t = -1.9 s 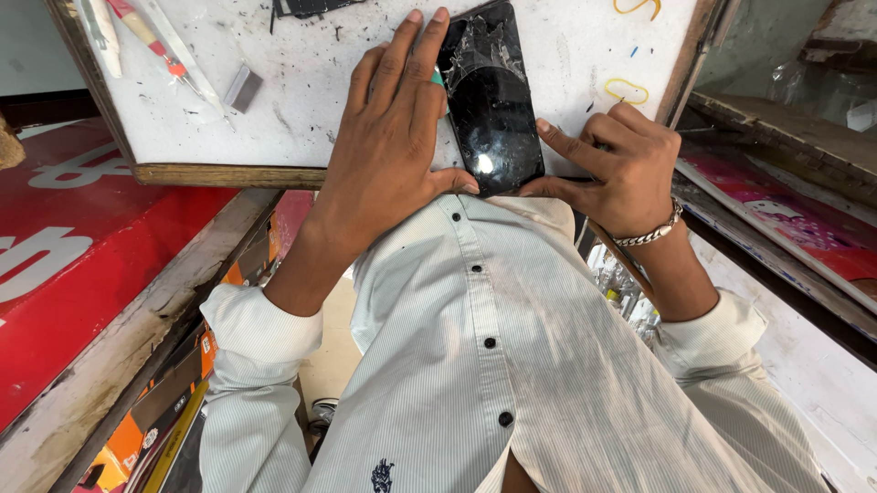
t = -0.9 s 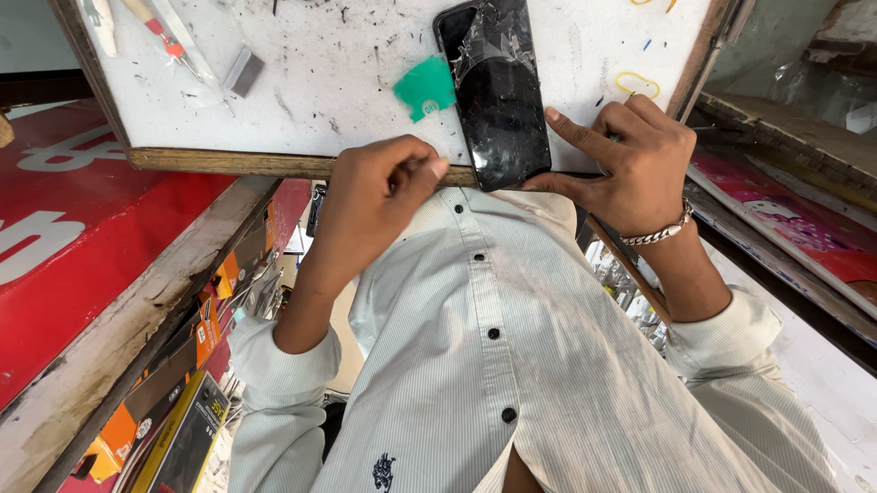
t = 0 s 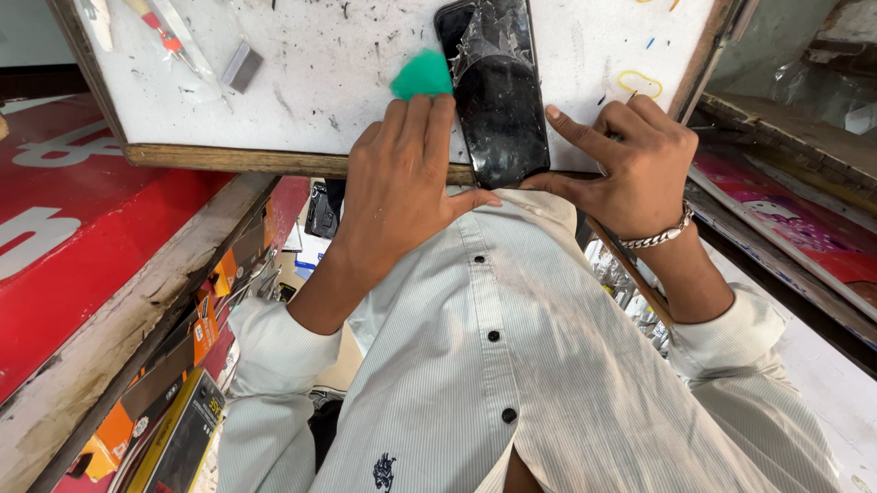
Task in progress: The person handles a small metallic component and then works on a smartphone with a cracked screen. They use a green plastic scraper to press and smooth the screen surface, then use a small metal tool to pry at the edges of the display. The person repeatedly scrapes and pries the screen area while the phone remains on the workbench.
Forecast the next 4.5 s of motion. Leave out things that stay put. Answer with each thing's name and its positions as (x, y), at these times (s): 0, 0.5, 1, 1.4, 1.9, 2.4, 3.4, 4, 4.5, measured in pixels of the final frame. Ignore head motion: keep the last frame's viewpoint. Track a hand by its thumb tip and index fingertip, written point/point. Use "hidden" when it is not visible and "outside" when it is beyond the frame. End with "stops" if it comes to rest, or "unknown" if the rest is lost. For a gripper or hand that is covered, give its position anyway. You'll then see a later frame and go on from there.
green plastic scraper: (422, 79) (422, 78) (422, 78) (422, 78) (422, 78) (422, 78) (402, 95) stops
thin metal pry tool: hidden (602, 169) (600, 169) (601, 169) (600, 167) (601, 167) (620, 119) hidden hidden
left hand: (500, 208)/(440, 100) (492, 205)/(450, 112) (500, 204)/(449, 122) (500, 204)/(453, 125) (498, 205)/(453, 132) (498, 204)/(453, 133) (491, 195)/(458, 124) (465, 133)/(455, 140) (466, 136)/(458, 141)
right hand: (528, 189)/(551, 111) (527, 190)/(558, 110) (527, 192)/(558, 108) (525, 190)/(560, 108) (525, 190)/(558, 105) (528, 192)/(557, 108) (547, 160)/(584, 142) (497, 142)/(562, 67) (496, 145)/(562, 71)

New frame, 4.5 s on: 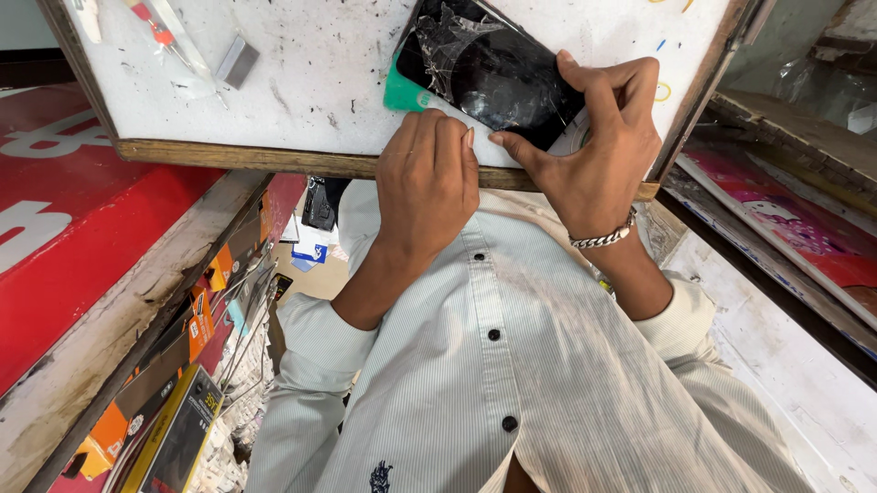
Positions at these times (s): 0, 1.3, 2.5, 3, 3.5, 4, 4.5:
left hand: (468, 135)/(460, 141) (472, 144)/(461, 148) (481, 150)/(471, 159) (484, 155)/(474, 163) (487, 157)/(477, 166) (489, 164)/(480, 171) (492, 166)/(482, 173)

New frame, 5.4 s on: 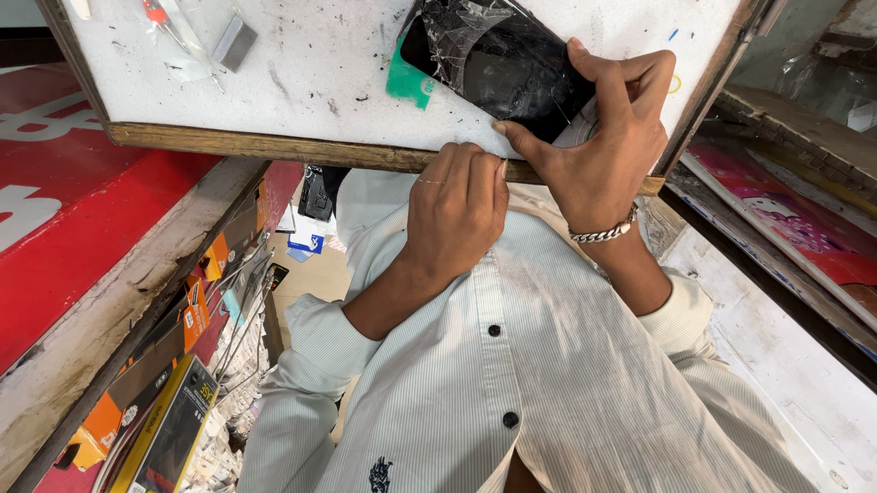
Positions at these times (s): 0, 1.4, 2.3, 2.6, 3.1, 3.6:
left hand: (501, 164)/(490, 173) (511, 170)/(499, 184) (512, 176)/(503, 188) (515, 177)/(504, 189) (518, 181)/(506, 192) (515, 188)/(508, 195)

